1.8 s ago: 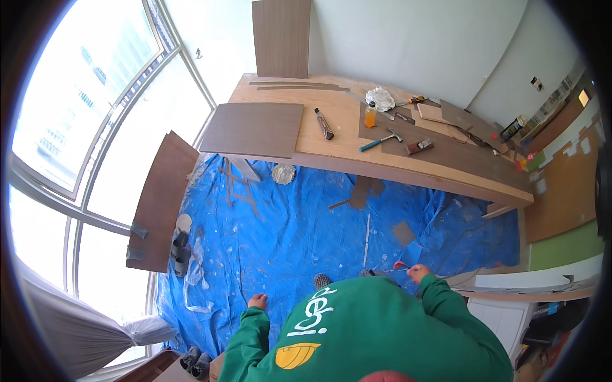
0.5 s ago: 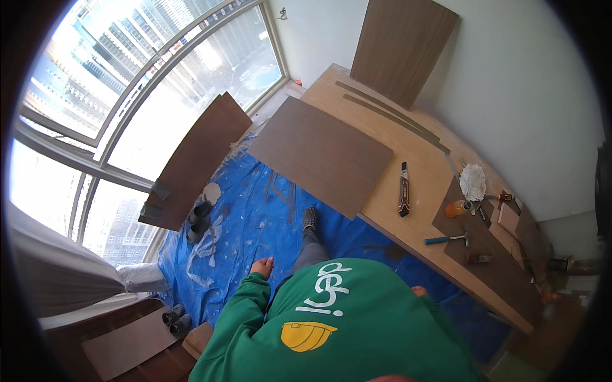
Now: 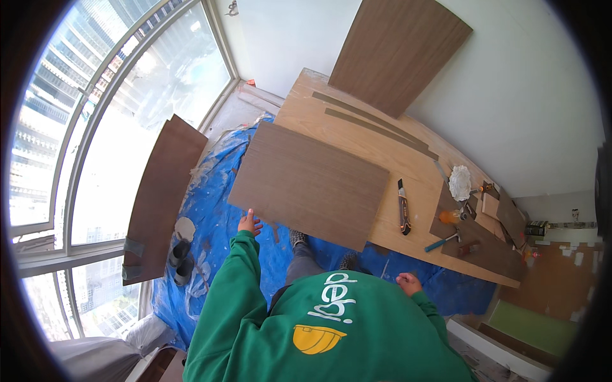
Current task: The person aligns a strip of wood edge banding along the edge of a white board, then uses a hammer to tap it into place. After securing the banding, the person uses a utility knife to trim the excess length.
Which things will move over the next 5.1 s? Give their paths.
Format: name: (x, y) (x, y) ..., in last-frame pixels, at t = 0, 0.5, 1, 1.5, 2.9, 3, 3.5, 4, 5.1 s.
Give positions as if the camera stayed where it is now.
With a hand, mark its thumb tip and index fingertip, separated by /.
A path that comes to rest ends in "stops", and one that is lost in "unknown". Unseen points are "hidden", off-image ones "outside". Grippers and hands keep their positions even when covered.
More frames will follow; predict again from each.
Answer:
white and wood-grain laminated board: (308, 185) (309, 186) (337, 168) (357, 156) (307, 173) (303, 185) (306, 193) (303, 196) (300, 195)
left hand: (251, 209)/(253, 215) (248, 201)/(248, 204) (249, 150)/(247, 152) (285, 139)/(269, 111) (230, 183)/(237, 178) (234, 196)/(240, 193) (248, 204)/(262, 207) (254, 206)/(234, 210) (348, 174)/(346, 156)
right hand: (396, 278)/(397, 276) (392, 278)/(394, 277) (403, 236)/(418, 214) (392, 204)/(395, 184) (380, 189)/(374, 196) (374, 189)/(372, 197) (372, 198)/(375, 206) (384, 255)/(384, 257) (392, 262)/(393, 259)

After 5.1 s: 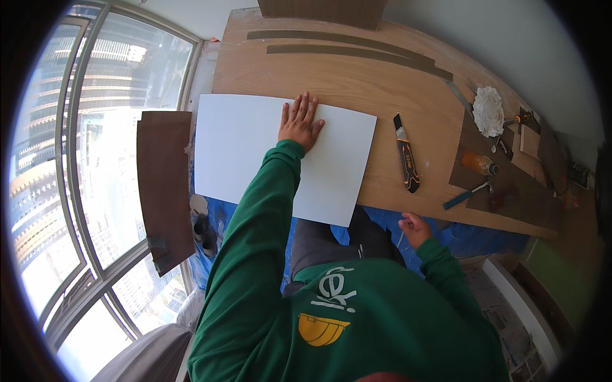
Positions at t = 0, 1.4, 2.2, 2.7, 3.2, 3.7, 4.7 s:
white and wood-grain laminated board: (277, 155) (300, 160) (300, 160) (300, 160) (300, 160) (288, 154) (286, 138)
left hand: (321, 120)/(314, 97) (236, 98)/(221, 89) (238, 96)/(226, 88) (239, 97)/(230, 87) (235, 106)/(228, 97) (209, 187)/(221, 181) (105, 250)/(117, 184)
right hand: (400, 223)/(403, 217) (314, 132)/(313, 106) (315, 132)/(313, 106) (317, 131)/(314, 106) (314, 134)/(308, 110) (303, 129)/(307, 101) (387, 144)/(386, 117)

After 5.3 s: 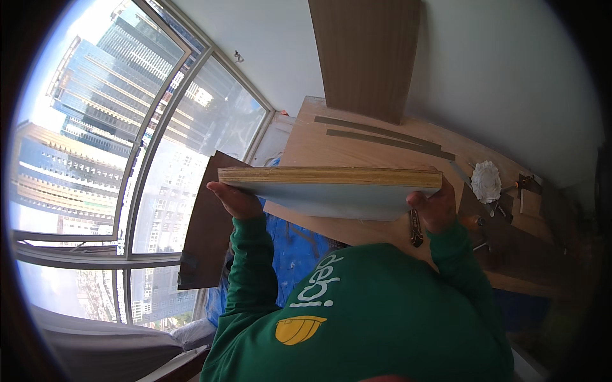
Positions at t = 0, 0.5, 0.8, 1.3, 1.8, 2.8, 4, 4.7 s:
white and wood-grain laminated board: (331, 194) (330, 197) (333, 197) (333, 199) (333, 199) (331, 198) (331, 226) (332, 216)
left hand: (202, 187)/(238, 168) (207, 176)/(229, 173) (206, 174)/(229, 172) (204, 180)/(228, 175) (204, 182)/(228, 175) (203, 179)/(226, 173) (185, 207)/(226, 183) (194, 200)/(232, 179)
right hand: (405, 201)/(408, 175) (401, 208)/(405, 188) (412, 205)/(408, 188) (439, 181)/(438, 183) (448, 145)/(448, 159) (448, 143)/(452, 152) (407, 154)/(407, 145) (407, 153)/(405, 146)

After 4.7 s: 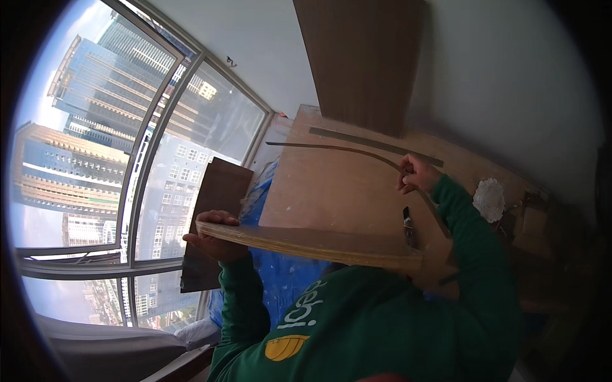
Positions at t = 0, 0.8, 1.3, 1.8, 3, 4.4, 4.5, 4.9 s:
white and wood-grain laminated board: (320, 245) (323, 234) (314, 244) (312, 244) (258, 265) (261, 259) stops
wood-grain edge banding strip: (384, 159) (568, 176) (579, 122) (410, 190) (258, 222) (262, 215) stops
left hand: (181, 240)/(216, 218) (203, 215)/(224, 187) (200, 206)/(220, 197) (198, 214)/(220, 197) (218, 224)/(206, 186) (214, 214)/(212, 192) stops
right hand: (404, 176)/(403, 168) (572, 186)/(565, 155) (564, 158)/(556, 158) (460, 255)/(458, 172) (301, 264)/(255, 230) (315, 249)/(276, 217) (318, 246)/(278, 216) (324, 245)/(286, 215)

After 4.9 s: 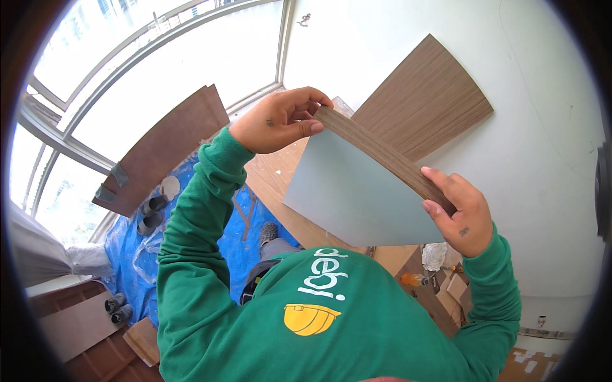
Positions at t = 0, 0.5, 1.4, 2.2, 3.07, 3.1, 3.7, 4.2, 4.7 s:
wood-grain edge banding strip: (394, 159) (392, 164) (385, 165) (386, 161) (384, 164) (384, 164) (382, 163) (383, 167) (386, 168)
left hand: (321, 126)/(329, 105) (308, 129)/(323, 107) (309, 133)/(320, 112) (315, 131)/(324, 108) (311, 134)/(321, 112) (311, 133)/(321, 111) (313, 115)/(324, 112) (316, 117)/(321, 116) (322, 120)/(331, 110)
right hand: (430, 204)/(428, 169) (427, 205)/(427, 172) (422, 208)/(423, 175) (425, 207)/(425, 171) (424, 213)/(424, 175) stops

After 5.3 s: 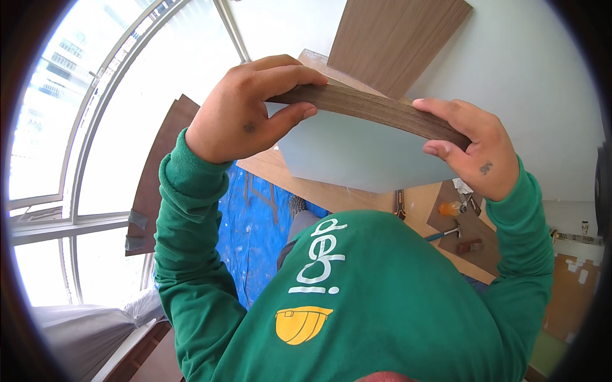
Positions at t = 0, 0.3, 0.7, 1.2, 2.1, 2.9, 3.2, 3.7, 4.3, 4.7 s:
white and wood-grain laminated board: (356, 148) (350, 149) (347, 151) (369, 145) (368, 144) (399, 154) (407, 149) (411, 151) (452, 166) (457, 162)
wood-grain edge banding strip: (379, 109) (377, 108) (375, 109) (379, 110) (381, 112) (426, 131) (432, 127) (435, 126) (470, 141) (472, 140)
left hand: (311, 108)/(321, 83) (312, 106)/(321, 83) (312, 108)/(322, 86) (310, 108)/(320, 82) (304, 111)/(317, 83) (385, 131)/(401, 106) (384, 127)/(401, 100) (385, 125)/(398, 98) (448, 149)/(468, 127) (446, 143)/(463, 122)
right hand: (435, 147)/(421, 106) (435, 141)/(429, 105) (438, 142)/(429, 107) (433, 142)/(428, 112) (429, 142)/(423, 107) (459, 160)/(461, 125) (490, 153)/(500, 158) (486, 152)/(491, 151) (487, 151)/(489, 147) (494, 151)/(497, 150)

